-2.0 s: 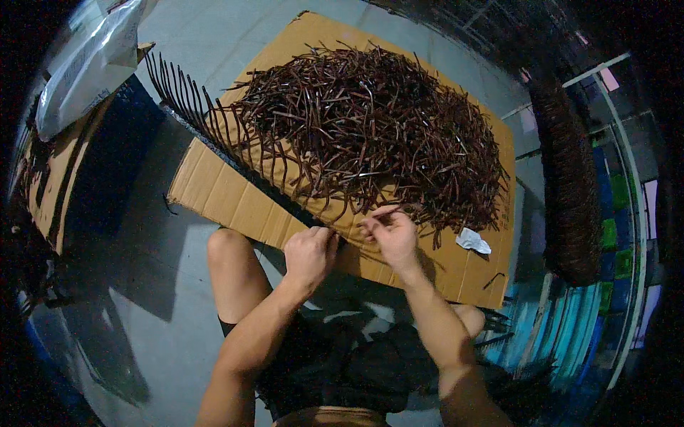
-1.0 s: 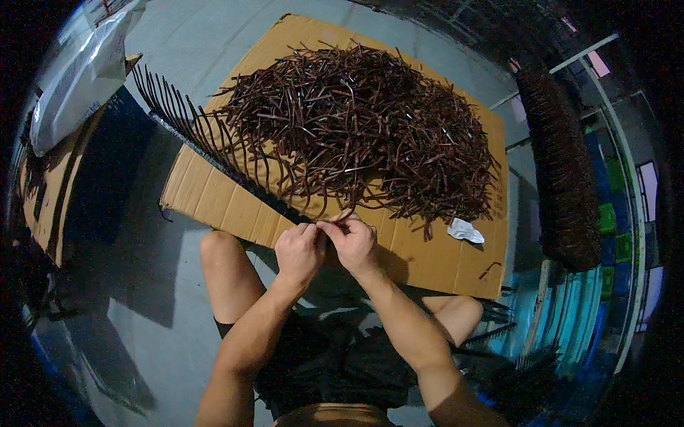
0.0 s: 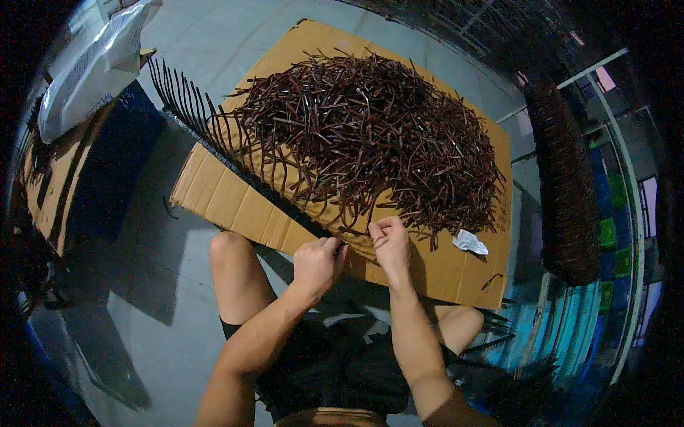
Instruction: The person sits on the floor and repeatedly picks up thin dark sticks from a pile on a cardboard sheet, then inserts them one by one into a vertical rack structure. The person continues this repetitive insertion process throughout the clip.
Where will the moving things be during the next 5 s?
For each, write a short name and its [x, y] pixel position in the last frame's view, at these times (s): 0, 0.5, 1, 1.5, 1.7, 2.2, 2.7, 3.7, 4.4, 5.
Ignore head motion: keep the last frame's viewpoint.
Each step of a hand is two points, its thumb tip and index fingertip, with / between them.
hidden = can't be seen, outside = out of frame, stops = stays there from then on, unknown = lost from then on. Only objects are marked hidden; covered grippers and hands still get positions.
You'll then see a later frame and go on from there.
long black slotted rack: [250, 181] [252, 178] [253, 182] [250, 177] [249, 176] [264, 189] [460, 276] [545, 286] [552, 278] hidden
thin curved brown stick: [373, 213] [377, 224] [365, 232] hidden hidden hidden hidden hidden hidden hidden
left hand: [345, 248]/[335, 248] [345, 246]/[335, 248] [343, 246]/[335, 250] [344, 245]/[337, 242] [344, 248]/[336, 244] [388, 281]/[379, 279] [333, 238]/[335, 224] [532, 277]/[527, 278] [438, 304]/[433, 314] [443, 350]/[451, 326]
right hand: [374, 222]/[379, 226] [376, 225]/[377, 221] [351, 235]/[359, 232] [363, 240]/[370, 235] [354, 250]/[367, 254] [339, 249]/[321, 239] [508, 301]/[508, 292] [547, 287]/[548, 285] [543, 358]/[542, 361] [564, 333]/[560, 336]

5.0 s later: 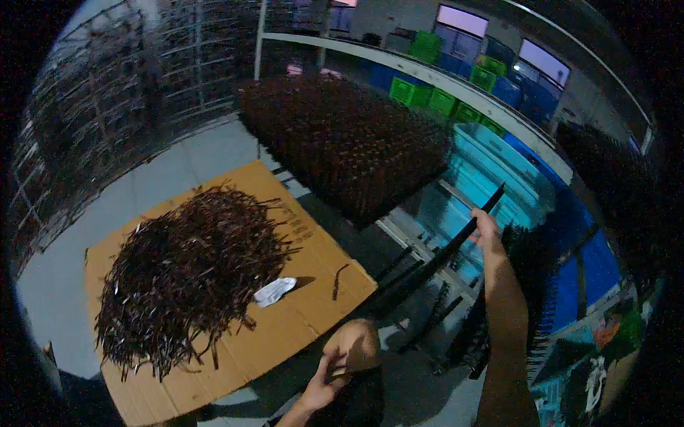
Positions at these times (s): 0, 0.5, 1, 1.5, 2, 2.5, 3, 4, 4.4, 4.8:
long black slotted rack: [427, 270] [243, 354] [225, 380] [230, 377] [228, 376] stops
thin curved brown stick: hidden hidden hidden hidden [211, 347] [167, 376] [156, 384] [160, 387] [160, 384] [156, 382]
left hand: [349, 376]/[339, 352] [184, 387]/[169, 378] [173, 408]/[169, 407] [171, 400]/[170, 400] [177, 395]/[174, 396] [177, 394]/[176, 396] [177, 394]/[176, 396] [186, 395]/[185, 397] [187, 395]/[187, 395] [189, 390]/[187, 392]
right hand: [471, 211]/[474, 214] [298, 317]/[309, 308] [237, 348]/[257, 350] [215, 354]/[222, 352] [211, 358]/[215, 354] [167, 387]/[170, 386] [169, 391]/[167, 388] [174, 393]/[173, 388] [185, 353]/[179, 355] [180, 366]/[181, 361]

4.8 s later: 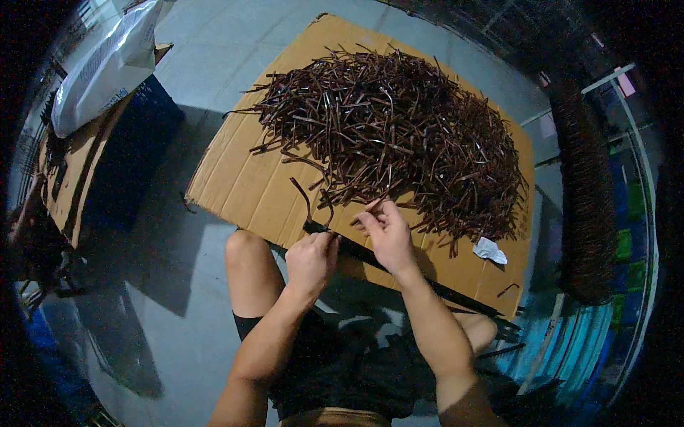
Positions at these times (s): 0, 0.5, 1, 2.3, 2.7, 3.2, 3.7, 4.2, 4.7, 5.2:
long black slotted rack: [401, 270] [404, 273] [406, 275] [386, 260] stops
thin curved brown stick: [302, 195] [294, 198] [287, 202] [271, 172] [270, 175] [267, 176] [264, 178] [267, 177] [264, 183] [248, 195]
thin curved brown stick: [330, 209] [320, 208] [312, 209] [292, 180] [291, 180] [290, 183] [287, 185] [289, 183] [282, 189] hidden
thin curved brown stick: [369, 210] [355, 221] [325, 217] [305, 186] [305, 187] [302, 190] [301, 192] [301, 190] [295, 195] hidden
thin curved brown stick: hidden hidden hidden [339, 203] [335, 207] [322, 200] [320, 202] [320, 199] [316, 205] hidden
thin curved brown stick: hidden hidden hidden hidden hidden hidden [352, 214] [349, 214] [348, 213] [311, 231]
left hand: [337, 240]/[330, 239] [329, 236]/[324, 238] [323, 236]/[318, 235] [321, 224]/[318, 218] [319, 226]/[317, 222] [322, 227]/[314, 224] [330, 235]/[324, 233] [331, 231]/[323, 234] [329, 234]/[323, 234] [326, 246]/[320, 239]
right hand: [362, 214]/[365, 210] [345, 227]/[350, 222] [331, 236]/[332, 226] [335, 208]/[337, 195] [332, 213]/[331, 206] [350, 222]/[343, 192] [349, 212]/[360, 203] [341, 221]/[346, 210] [341, 229]/[342, 222] [331, 240]/[329, 230]

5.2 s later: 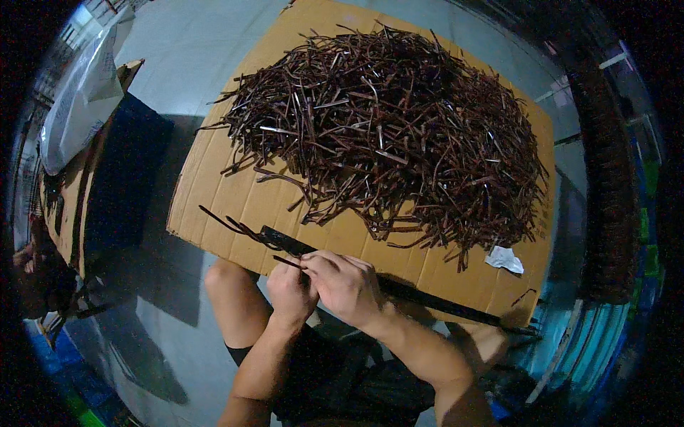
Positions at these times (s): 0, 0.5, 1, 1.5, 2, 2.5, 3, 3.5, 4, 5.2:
long black slotted rack: [385, 286] [374, 281] [366, 276] [363, 277] [370, 286] [370, 283] [368, 279] [367, 278] [377, 282] [345, 268]
thin curved brown stick: [224, 223] [221, 202] [240, 182] [235, 190] [233, 190] [231, 194] [231, 190] [233, 188] [230, 189] [199, 183]
thin curved brown stick: hidden hidden hidden [350, 218] [343, 235] [339, 235] hidden hidden hidden hidden
thin curved brown stick: hidden hidden hidden hidden hidden hidden [368, 237] [354, 244] [346, 253] hidden
left hand: [315, 270]/[307, 264] [307, 254]/[300, 259] [326, 255]/[317, 247] [324, 254]/[317, 250] [323, 256]/[316, 255] [321, 256]/[315, 257] [331, 266]/[322, 258] [332, 268]/[325, 263] [332, 260]/[324, 261] [314, 252]/[310, 247]
right hand: [315, 270]/[311, 260] [392, 220]/[391, 212] [390, 219]/[390, 212] [356, 228]/[355, 223] [331, 243]/[336, 237] [326, 250]/[330, 245] [350, 243]/[348, 233] [339, 254]/[343, 246] [332, 258]/[337, 249] [360, 231]/[370, 220]

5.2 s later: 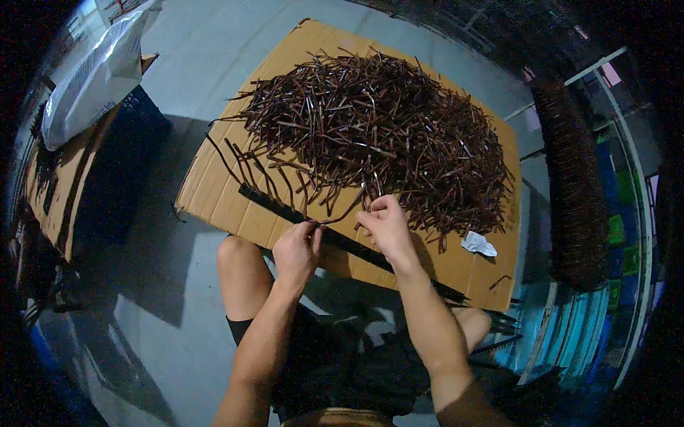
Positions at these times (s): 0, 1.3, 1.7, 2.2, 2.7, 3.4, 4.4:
long black slotted rack: [346, 243] [342, 239] [340, 240] [329, 230] [335, 237] [315, 223] [330, 234]
thin curved brown stick: [222, 159] [216, 152] [216, 153] [211, 147] [211, 148] [200, 141] [200, 141]
thin curved brown stick: hidden [345, 204] [334, 220] hidden hidden hidden hidden
thin curved brown stick: hidden hidden hidden hidden hidden [315, 173] [345, 208]
right hand: [359, 213]/[366, 206] [341, 207]/[342, 206] [325, 224]/[331, 218] [344, 180]/[339, 175] [342, 211]/[345, 211] [319, 181]/[319, 166] [332, 216]/[331, 205]

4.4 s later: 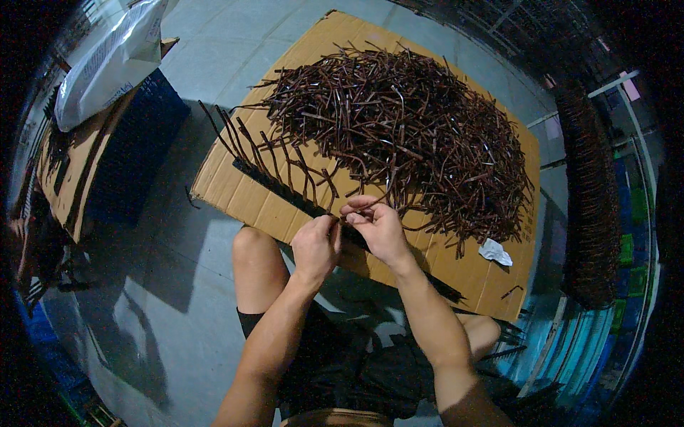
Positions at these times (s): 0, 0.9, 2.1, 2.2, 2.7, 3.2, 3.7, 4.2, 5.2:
long black slotted rack: [346, 232] [338, 230] [337, 225] [337, 226] [331, 224] [324, 216] stops
thin curved brown stick: [216, 130] [216, 132] [204, 121] [203, 121] [202, 124] [198, 116] stops
thin curved brown stick: [363, 206] [337, 197] hidden hidden hidden hidden hidden hidden hidden
thin curved brown stick: hidden hidden [351, 200] [350, 200] [334, 202] hidden hidden hidden hidden
thin curved brown stick: hidden hidden hidden hidden hidden hidden [366, 202] [365, 204] [341, 198]
right hand: [349, 214]/[349, 202] [339, 211]/[334, 204] [341, 209]/[343, 203] [340, 208]/[342, 204] [330, 217]/[335, 210] [403, 172]/[398, 163] [352, 208]/[352, 208] [348, 207]/[349, 207] [332, 214]/[339, 208]

